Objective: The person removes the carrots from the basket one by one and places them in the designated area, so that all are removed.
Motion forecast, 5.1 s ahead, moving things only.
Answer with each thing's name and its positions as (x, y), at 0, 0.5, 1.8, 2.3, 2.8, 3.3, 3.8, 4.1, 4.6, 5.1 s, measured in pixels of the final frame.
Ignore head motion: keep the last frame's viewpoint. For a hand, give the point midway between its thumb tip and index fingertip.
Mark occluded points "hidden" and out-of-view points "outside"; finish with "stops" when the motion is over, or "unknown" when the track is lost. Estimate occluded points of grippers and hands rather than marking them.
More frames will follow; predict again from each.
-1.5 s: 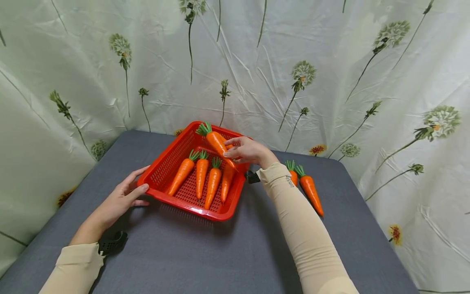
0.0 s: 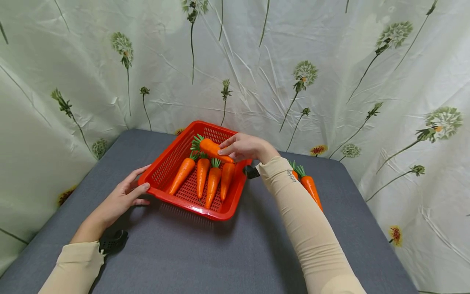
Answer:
orange toy carrot with green top: (214, 150) (217, 149) (214, 154) (216, 152) (221, 148) (233, 142) (244, 142) (254, 144) (268, 152) (276, 165)
right hand: (216, 152) (219, 148) (214, 157) (217, 154) (222, 148) (233, 145) (244, 145) (255, 147) (268, 156) (274, 169)

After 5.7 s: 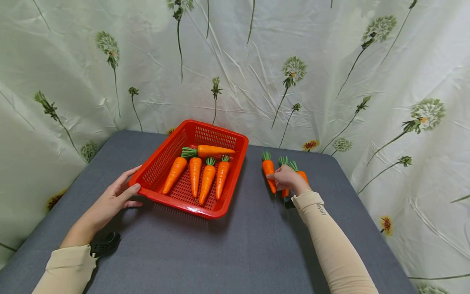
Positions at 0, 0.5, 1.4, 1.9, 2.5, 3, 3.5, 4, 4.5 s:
right hand: (269, 180) (270, 184) (269, 184) (272, 184) (272, 176) (262, 161) (244, 149) (229, 145) (218, 145)

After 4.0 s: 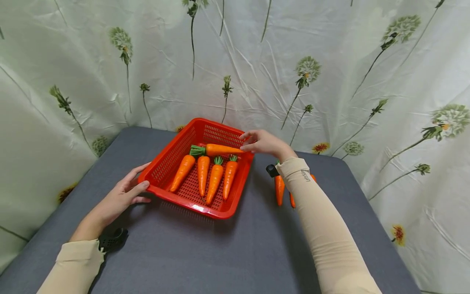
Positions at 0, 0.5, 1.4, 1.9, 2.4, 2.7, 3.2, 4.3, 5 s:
orange toy carrot with green top: (220, 150) (220, 150) (220, 150) (218, 150) (219, 154) (218, 154) (215, 153) (222, 140) (232, 132)
right hand: (238, 145) (227, 145) (217, 143) (211, 148) (214, 152) (214, 154) (212, 153) (218, 138) (230, 130)

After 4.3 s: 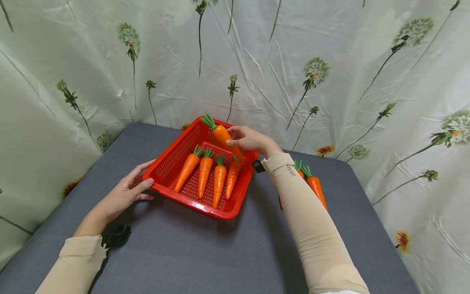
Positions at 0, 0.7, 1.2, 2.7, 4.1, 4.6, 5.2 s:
orange toy carrot with green top: (227, 140) (237, 132) (249, 128) (289, 149) (329, 166) (335, 178) (336, 189)
right hand: (223, 138) (235, 130) (247, 126) (289, 145) (330, 162) (337, 174) (338, 186)

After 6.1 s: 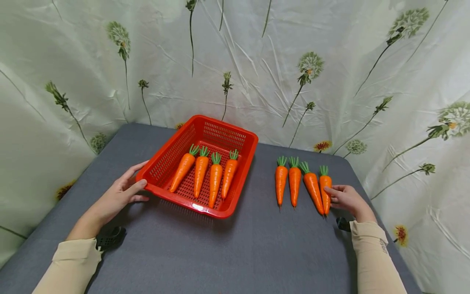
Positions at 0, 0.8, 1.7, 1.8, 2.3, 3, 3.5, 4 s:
right hand: (328, 189) (325, 189) (329, 183) (330, 181) (321, 168) (289, 152) (256, 146) (231, 146)

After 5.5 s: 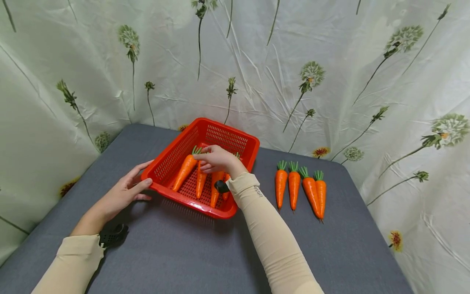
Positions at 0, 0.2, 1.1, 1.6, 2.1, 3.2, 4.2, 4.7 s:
right hand: (194, 154) (191, 156) (185, 158) (184, 159) (185, 158) (181, 155) (179, 153) (181, 150)

